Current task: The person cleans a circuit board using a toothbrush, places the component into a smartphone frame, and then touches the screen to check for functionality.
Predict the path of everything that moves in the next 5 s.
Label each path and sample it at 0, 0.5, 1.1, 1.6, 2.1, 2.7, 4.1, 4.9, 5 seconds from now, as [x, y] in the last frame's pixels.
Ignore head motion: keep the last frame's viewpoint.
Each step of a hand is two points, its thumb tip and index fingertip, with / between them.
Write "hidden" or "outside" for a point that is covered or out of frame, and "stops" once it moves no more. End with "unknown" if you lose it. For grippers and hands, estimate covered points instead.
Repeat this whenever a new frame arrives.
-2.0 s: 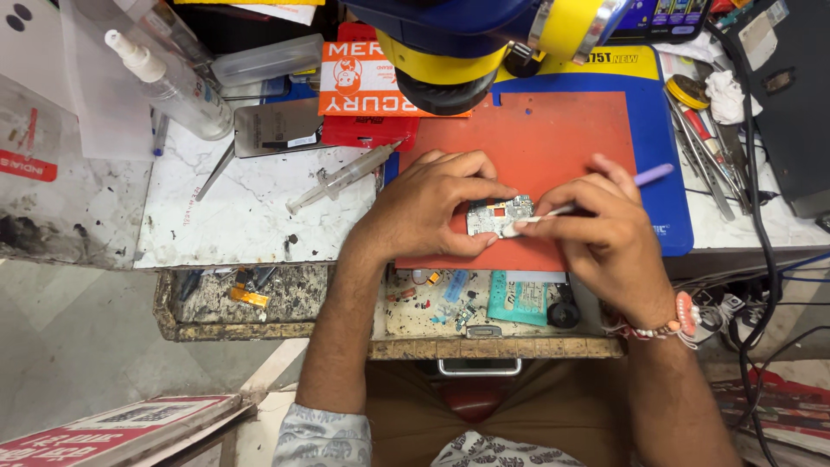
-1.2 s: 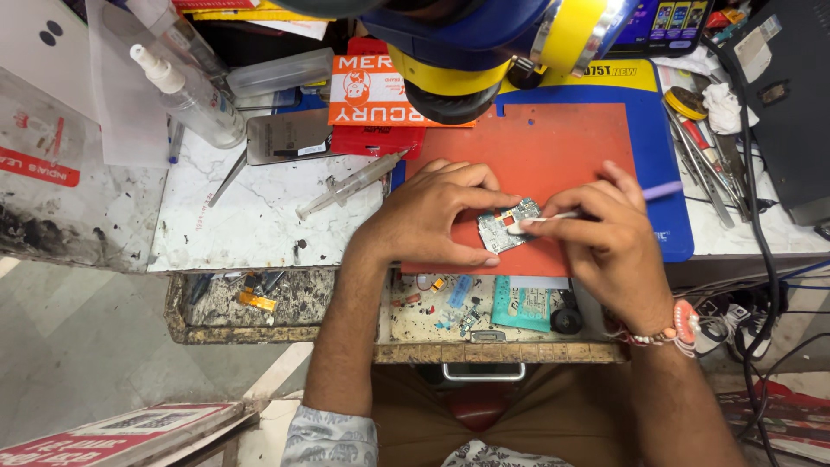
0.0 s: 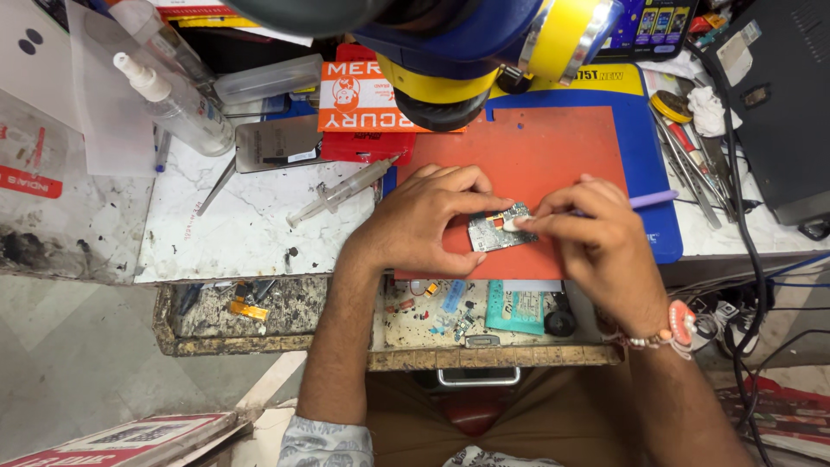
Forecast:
purple and white toothbrush: [590, 211] [577, 207] [577, 207] [581, 211] [589, 222] [577, 218] [568, 213] [576, 235] [587, 229]
right hand: [555, 236]/[523, 225] [667, 102]/[669, 62] [638, 90]/[638, 53] [583, 223]/[566, 192] [567, 240]/[523, 225] [552, 239]/[513, 230] [559, 229]/[528, 212] [538, 250]/[502, 233] [550, 239]/[514, 229]

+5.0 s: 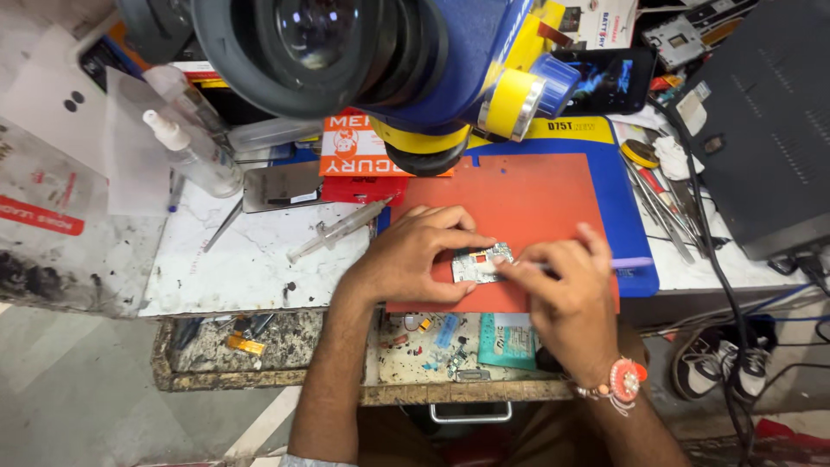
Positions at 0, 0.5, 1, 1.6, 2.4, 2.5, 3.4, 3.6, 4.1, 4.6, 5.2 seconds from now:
purple and white toothbrush: [565, 267] [563, 273] [562, 270] [553, 272] [556, 271] [564, 269] [558, 275] [555, 273] [544, 273] [513, 274] [529, 267]
small circuit board: [481, 263] [480, 265] [481, 265] [480, 262] [479, 264] [479, 264] [478, 265] [476, 265] [466, 267] [435, 264] [458, 257]
left hand: [467, 290]/[492, 246] [468, 289]/[492, 248] [469, 288]/[490, 247] [470, 287]/[489, 244] [467, 288]/[488, 246] [468, 287]/[489, 246] [467, 291]/[486, 249] [468, 291]/[484, 247] [454, 289]/[474, 244] [425, 286]/[452, 242] [451, 280]/[472, 239]
right hand: [533, 277]/[499, 267] [531, 281]/[497, 269] [526, 280]/[497, 263] [521, 285]/[487, 265] [526, 282]/[491, 268] [532, 276]/[503, 260] [520, 287]/[491, 269] [514, 282]/[491, 265] [507, 286]/[485, 262] [465, 281]/[456, 256] [494, 284]/[479, 255]

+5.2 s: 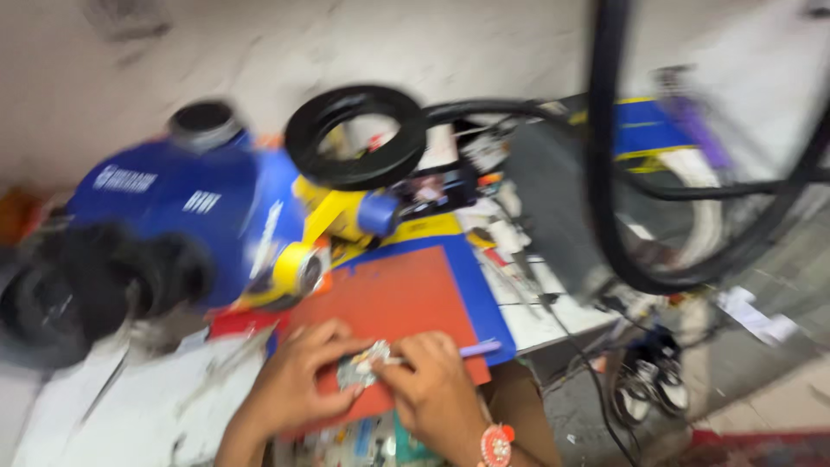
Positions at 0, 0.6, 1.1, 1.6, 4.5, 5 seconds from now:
purple and white toothbrush: [425, 361] [431, 382] [467, 362] [443, 410] hidden [447, 389]
small circuit board: [363, 366] [369, 380] [377, 369] [375, 376] [386, 354] [385, 369]
left hand: [360, 391]/[373, 345] [364, 403]/[362, 360] [380, 415]/[370, 373] [386, 421]/[377, 371] [383, 382]/[371, 353] [387, 396]/[369, 363]
right hand: [397, 386]/[375, 363] [439, 402]/[377, 372] [472, 367]/[442, 337] [452, 416]/[425, 391] unknown

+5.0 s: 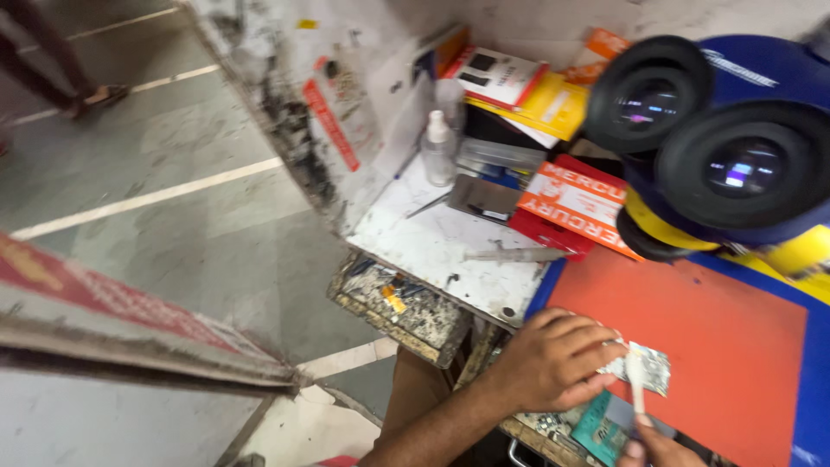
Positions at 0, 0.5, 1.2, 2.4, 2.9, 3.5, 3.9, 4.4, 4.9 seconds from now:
purple and white toothbrush: [642, 425] [649, 452] [624, 461] [631, 437] [637, 443] [619, 444] [649, 446] [625, 455] [616, 454]
left hand: [613, 384]/[624, 346] [602, 381]/[614, 340] [598, 379]/[615, 353] [597, 379]/[613, 354] [596, 378]/[618, 355] [599, 380]/[610, 344] [600, 395]/[604, 347] [598, 393]/[601, 346] [594, 392]/[594, 351]
right hand: [632, 423]/[627, 403] [644, 438]/[649, 421] [626, 444]/[632, 422] [628, 450]/[636, 418] [639, 442]/[645, 418] [625, 446]/[628, 421] [641, 440]/[644, 423] [632, 447]/[637, 424] [630, 453]/[629, 428]

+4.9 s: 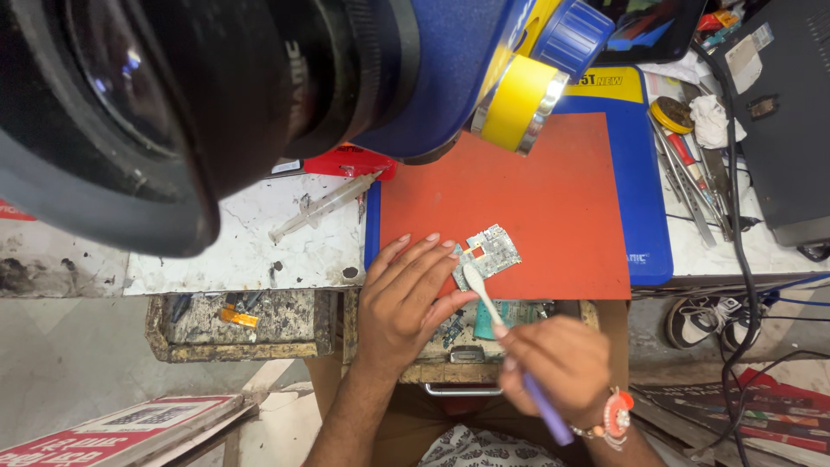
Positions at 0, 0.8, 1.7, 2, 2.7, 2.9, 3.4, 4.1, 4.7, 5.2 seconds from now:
purple and white toothbrush: [511, 350] [509, 336] [519, 344] [519, 363] [509, 360] [508, 360] [507, 353] [532, 346] [532, 346] [513, 350]
small circuit board: [485, 256] [484, 243] [470, 269] [474, 269] [479, 267] [476, 268] [475, 268] [479, 268] [476, 265] [471, 266]
left hand: [474, 297]/[454, 260] [460, 276]/[453, 259] [488, 310]/[451, 267] [485, 313]/[447, 262] [481, 310]/[457, 251] [483, 313]/[455, 248] [478, 311]/[455, 247] [491, 309]/[462, 248] [479, 302]/[456, 249] [465, 305]/[460, 248]
right hand: [523, 340]/[512, 319] [509, 330]/[505, 311] [519, 336]/[511, 319] [520, 358]/[509, 333] [513, 354]/[500, 335] [507, 353]/[494, 328] [509, 342]/[495, 318] [527, 341]/[518, 318] [527, 340]/[515, 304] [516, 348]/[503, 314]

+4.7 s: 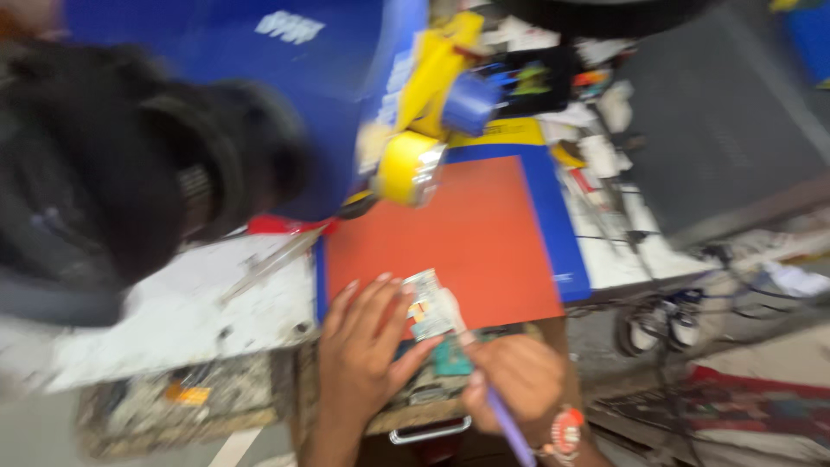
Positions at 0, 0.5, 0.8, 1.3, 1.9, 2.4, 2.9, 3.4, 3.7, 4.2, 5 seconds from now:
purple and white toothbrush: [485, 376] [468, 383] [470, 380] [465, 370] [466, 371] [469, 377] [461, 385] [455, 359] [464, 365] [476, 384] [468, 371]
left hand: [434, 338]/[406, 291] [422, 343]/[410, 289] [416, 337]/[400, 285] [431, 336]/[410, 284] stops
right hand: [480, 371]/[465, 338] [471, 381]/[454, 349] [466, 380]/[458, 349] [469, 370]/[457, 340] [465, 363]/[457, 335] [460, 362]/[453, 337] [456, 384]/[445, 338] [463, 374]/[462, 357] stops

